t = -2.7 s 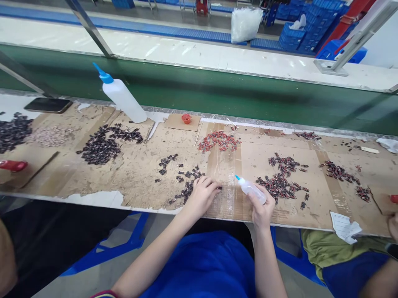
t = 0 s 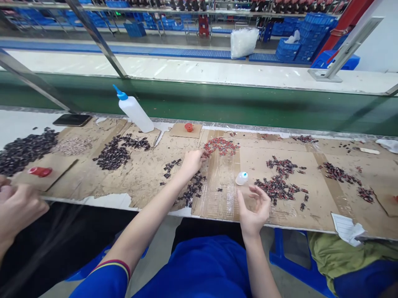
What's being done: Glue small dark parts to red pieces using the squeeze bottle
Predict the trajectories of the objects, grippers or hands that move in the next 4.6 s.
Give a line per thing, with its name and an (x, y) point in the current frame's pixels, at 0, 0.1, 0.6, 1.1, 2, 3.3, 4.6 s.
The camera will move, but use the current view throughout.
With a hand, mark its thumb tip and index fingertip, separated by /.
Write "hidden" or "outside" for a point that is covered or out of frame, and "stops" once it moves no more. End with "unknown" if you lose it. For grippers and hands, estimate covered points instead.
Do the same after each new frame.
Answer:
small red piece: hidden (209, 158) (225, 194) (225, 189) hidden hidden hidden
right hand: (239, 193)/(252, 187) (235, 194)/(242, 190) (227, 194)/(226, 192) (226, 192)/(226, 189) (223, 193)/(222, 191) (225, 193)/(222, 191) (235, 181)/(243, 177)

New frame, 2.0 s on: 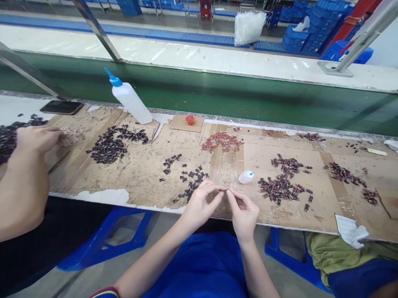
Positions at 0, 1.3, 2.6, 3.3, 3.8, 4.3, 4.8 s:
small squeeze bottle with blue tip: (246, 177) (246, 177) (246, 177) (250, 190) (245, 188) stops
left hand: (223, 192)/(228, 192) (224, 193)/(230, 191) (198, 166)/(203, 169) (219, 188)/(224, 184) (220, 188)/(222, 179) stops
right hand: (228, 193)/(226, 191) (229, 193)/(226, 191) (239, 180)/(247, 176) (248, 185)/(248, 187) (242, 183)/(241, 188) (244, 183)/(243, 189) (246, 183)/(244, 189)

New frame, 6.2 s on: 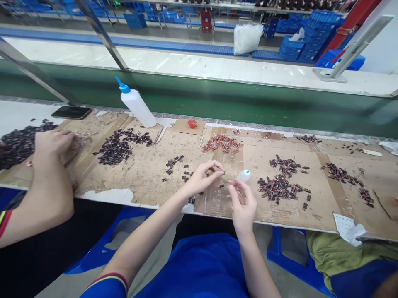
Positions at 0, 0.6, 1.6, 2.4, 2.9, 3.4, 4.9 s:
small squeeze bottle with blue tip: (244, 175) (244, 175) (244, 175) (244, 175) (244, 175) (248, 176) (246, 188)
small dark part: (221, 185) hidden (227, 190) (228, 191) (270, 187) hidden hidden
left hand: (223, 171)/(223, 172) (223, 176)/(221, 176) (223, 189)/(229, 189) (227, 192)/(230, 192) (208, 182)/(216, 181) (210, 175)/(213, 179) (223, 189)/(225, 186)
right hand: (231, 187)/(232, 181) (221, 179)/(221, 177) (230, 190)/(228, 188) (232, 193)/(230, 190) (265, 190)/(267, 185) (241, 180)/(248, 175) (244, 183)/(243, 192)

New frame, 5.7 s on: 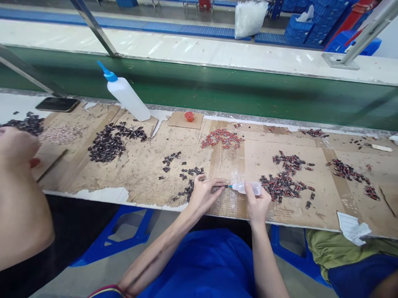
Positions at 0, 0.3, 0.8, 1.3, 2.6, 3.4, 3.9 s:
small squeeze bottle with blue tip: (248, 189) (250, 189) (244, 172) stops
small dark part: (226, 186) (226, 186) (202, 174) (190, 176) (209, 183) (216, 187) (232, 194)
left hand: (224, 187)/(225, 184) (223, 187)/(225, 184) (200, 176)/(207, 173) (185, 179)/(192, 176) (205, 185)/(210, 184) (213, 188)/(217, 188) (224, 197)/(229, 190)
right hand: (246, 182)/(245, 190) (249, 182)/(247, 188) (237, 175)/(251, 170) (206, 181)/(207, 181) (212, 185)/(211, 184) (217, 189)/(216, 187) (234, 196)/(233, 193)

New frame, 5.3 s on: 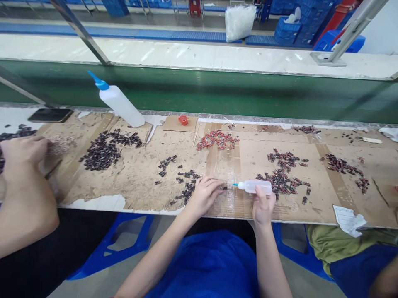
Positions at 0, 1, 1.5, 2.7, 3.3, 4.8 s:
small squeeze bottle with blue tip: (256, 186) (248, 186) (247, 186) (244, 174) stops
small red piece: hidden hidden hidden (196, 148) (233, 185) hidden
left hand: (221, 189)/(225, 185) (222, 188)/(223, 184) (222, 188)/(223, 184) (195, 151)/(200, 149) (221, 187)/(225, 184) (222, 192)/(227, 190)
right hand: (254, 184)/(250, 183) (246, 182)/(244, 187) (244, 182)/(243, 189) (240, 193)/(256, 191) (235, 187)/(233, 184) (228, 193)/(226, 187)

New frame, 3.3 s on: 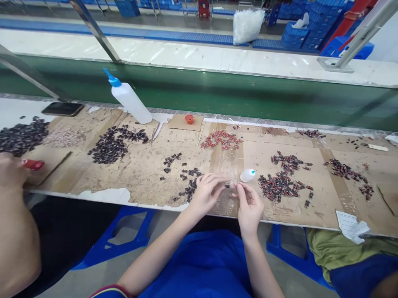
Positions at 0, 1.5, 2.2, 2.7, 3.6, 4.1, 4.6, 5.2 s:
small squeeze bottle with blue tip: (248, 175) (248, 175) (248, 175) (256, 182) (243, 183) (246, 183) (243, 182) (248, 176)
left hand: (224, 186)/(228, 183) (226, 190)/(230, 189) (191, 169)/(202, 168) (221, 186)/(225, 186) (220, 185)/(222, 179) (220, 184)/(222, 179) (220, 184)/(222, 180) (207, 156)/(210, 154)
right hand: (239, 186)/(236, 184) (231, 192)/(230, 186) (247, 182)/(257, 173) (251, 185)/(255, 176) (239, 181)/(239, 186) (243, 180)/(241, 184) (240, 180)/(239, 184) (241, 178)/(255, 174)

